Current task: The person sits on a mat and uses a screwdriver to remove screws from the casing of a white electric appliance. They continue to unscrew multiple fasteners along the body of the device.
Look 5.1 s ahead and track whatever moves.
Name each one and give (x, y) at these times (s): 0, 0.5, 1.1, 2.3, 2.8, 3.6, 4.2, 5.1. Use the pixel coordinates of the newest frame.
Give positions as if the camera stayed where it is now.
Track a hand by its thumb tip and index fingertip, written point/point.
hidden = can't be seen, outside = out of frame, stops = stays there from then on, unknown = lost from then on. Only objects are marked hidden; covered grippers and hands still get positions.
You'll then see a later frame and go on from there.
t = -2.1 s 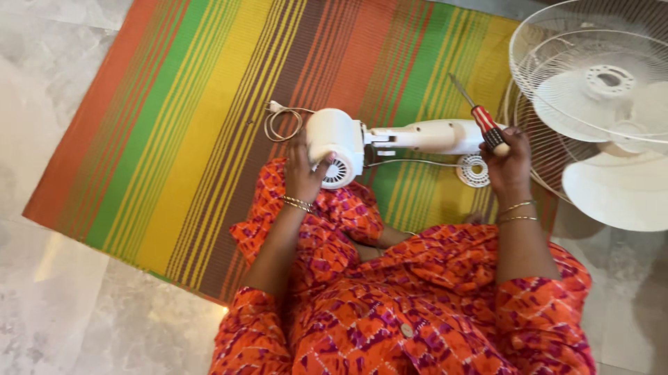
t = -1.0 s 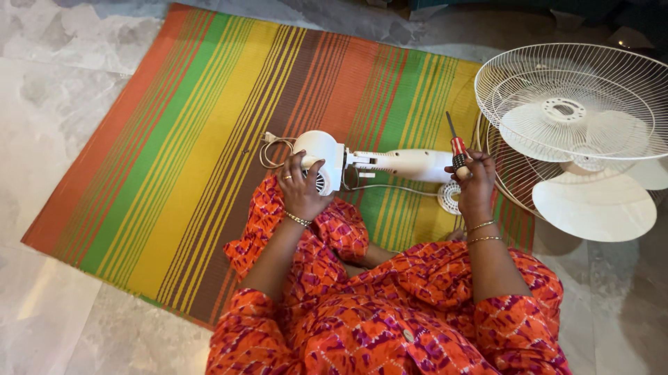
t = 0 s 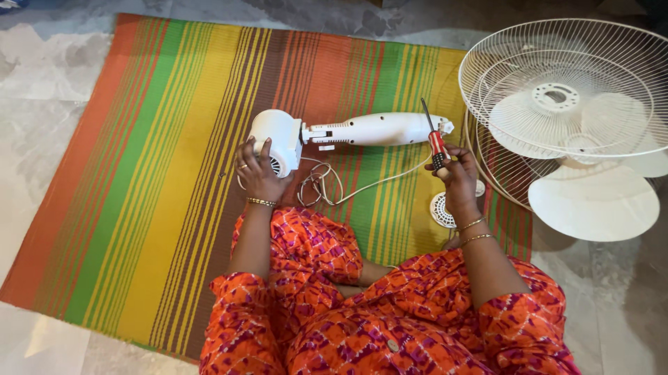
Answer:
white fan motor and stand: (342, 132) (344, 133) (348, 141) (352, 147) (352, 147) (352, 143) (348, 147) (350, 148)
red-handled screwdriver: (434, 138) (428, 141) (414, 152) (418, 175) (418, 173) (400, 171) (396, 173) (397, 178)
left hand: (292, 173)/(265, 140) (298, 180)/(271, 140) (306, 190)/(286, 153) (493, 186)/(496, 184) (486, 203)/(489, 186) (348, 184)/(354, 161) (367, 171)/(360, 129) (363, 172)/(360, 131)
right hand: (448, 160)/(451, 151) (442, 162)/(446, 153) (436, 170)/(436, 162) (449, 191)/(446, 185) (444, 191)/(442, 185) (407, 206)/(399, 192) (397, 201)/(400, 186) (402, 205)/(406, 184)

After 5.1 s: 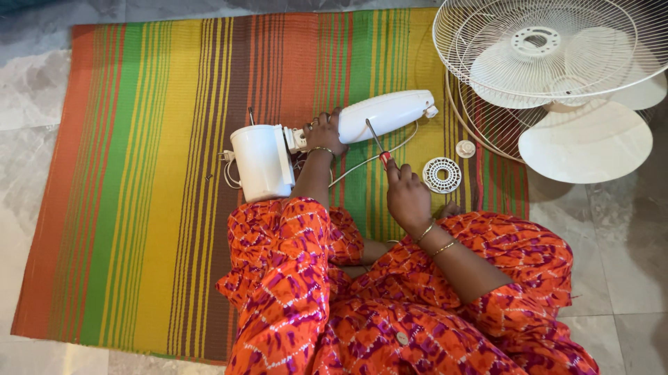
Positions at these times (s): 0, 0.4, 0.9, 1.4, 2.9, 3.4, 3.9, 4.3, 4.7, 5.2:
red-handled screwdriver: (384, 155) (381, 161) (382, 161) (382, 161) (380, 166) (380, 176) (384, 170) stops
right hand: (393, 183)/(394, 160) (388, 179)/(390, 183) (386, 180)/(397, 176) (377, 191)/(396, 182) (382, 185)/(393, 173) (384, 198)/(395, 179) (388, 186)/(396, 174) (392, 170)/(387, 166) (385, 179)/(391, 162) (390, 180)/(390, 191)

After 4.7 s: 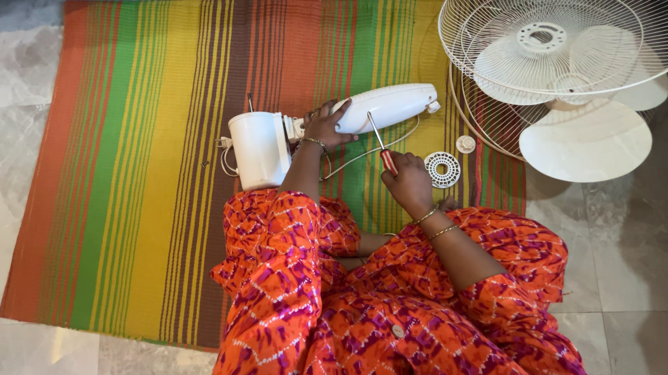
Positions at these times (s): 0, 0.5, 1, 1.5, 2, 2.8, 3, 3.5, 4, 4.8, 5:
right hand: (386, 171)/(392, 154) (391, 172)/(391, 183) (386, 173)/(398, 176) (381, 188)/(399, 170) (383, 188)/(399, 165) (393, 162)/(394, 164) (386, 165)/(396, 158) (388, 174)/(393, 187) (389, 179)/(396, 189) (387, 180)/(396, 180) (376, 192)/(403, 177)

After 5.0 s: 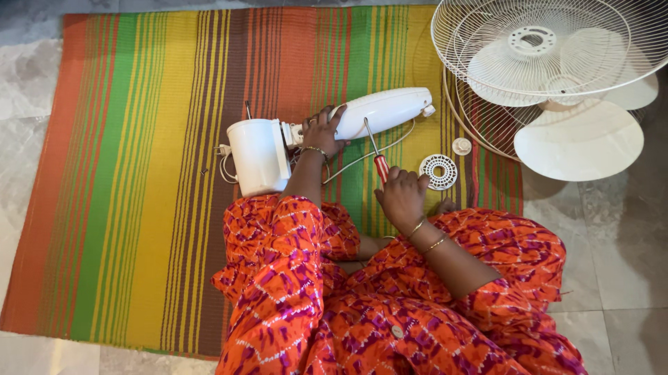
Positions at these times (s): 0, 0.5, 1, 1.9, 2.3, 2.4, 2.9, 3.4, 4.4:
white fan motor and stand: (325, 127) (327, 128) (327, 126) (325, 147) (332, 153) (333, 152) (331, 148) (332, 147) (332, 143)
red-handled screwdriver: (379, 158) (379, 164) (426, 140) (430, 124) (421, 128) (414, 125) stops
left hand: (350, 146)/(344, 106) (350, 146)/(345, 107) (345, 154)/(344, 106) (326, 168)/(342, 126) (332, 172)/(352, 136) (333, 170)/(353, 136) (336, 163)/(351, 128) (270, 147)/(238, 135) (251, 172)/(231, 166)
right hand: (372, 195)/(398, 180) (375, 202)/(397, 179) (437, 167)/(433, 163) (436, 152)/(436, 148) (421, 150)/(424, 150) (416, 149)/(416, 148) (414, 146)/(413, 146) (413, 145)/(414, 144) (415, 146)/(417, 141)

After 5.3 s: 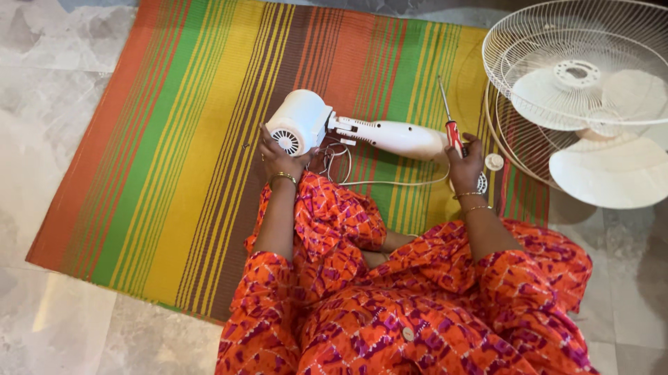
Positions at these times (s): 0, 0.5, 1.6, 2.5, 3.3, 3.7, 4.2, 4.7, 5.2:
white fan motor and stand: (368, 132) (372, 141) (373, 142) (369, 134) (382, 156) (376, 153) (376, 147) (380, 140) (387, 139)
red-handled screwdriver: (451, 124) (462, 135) (483, 159) (482, 165) (460, 152) (450, 156) (447, 163) (448, 157) (452, 153)
left hand: (317, 150)/(256, 123) (319, 160)/(266, 134) (323, 147)/(294, 135) (309, 144)/(272, 133) (391, 185)/(402, 134) (354, 146)/(334, 116) (299, 151)/(290, 156) (300, 126)/(284, 143) (302, 169)/(289, 165)
right hand: (448, 148)/(464, 137) (464, 160)/(483, 150) (495, 155)/(516, 142) (488, 172)/(500, 164) (464, 165)/(477, 157) (463, 170)/(476, 163) (459, 177)/(468, 173) (455, 176)/(463, 173) (455, 173)/(465, 171)

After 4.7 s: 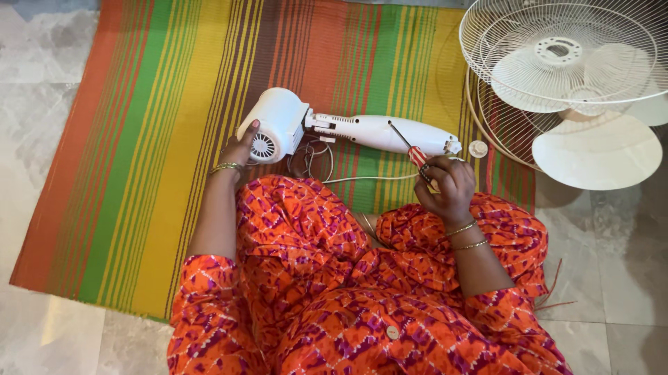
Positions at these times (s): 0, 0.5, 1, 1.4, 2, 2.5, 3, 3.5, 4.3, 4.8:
red-handled screwdriver: (414, 153) (418, 149) (417, 150) (416, 144) (421, 130) (411, 138) (410, 134) (409, 139) stops
left hand: (257, 124)/(246, 140) (265, 171)/(252, 166) (262, 170)/(252, 172) (297, 158)/(280, 129) (378, 158)/(374, 118) (376, 152)/(375, 119) stops
right hand: (423, 173)/(430, 172) (423, 171)/(431, 170) (424, 171)/(431, 170) (418, 163)/(435, 154) (416, 140)/(436, 126) (412, 157)/(417, 151) (409, 152)/(416, 144) (407, 157)/(434, 145) (413, 173)/(417, 160) (417, 173)/(424, 158)

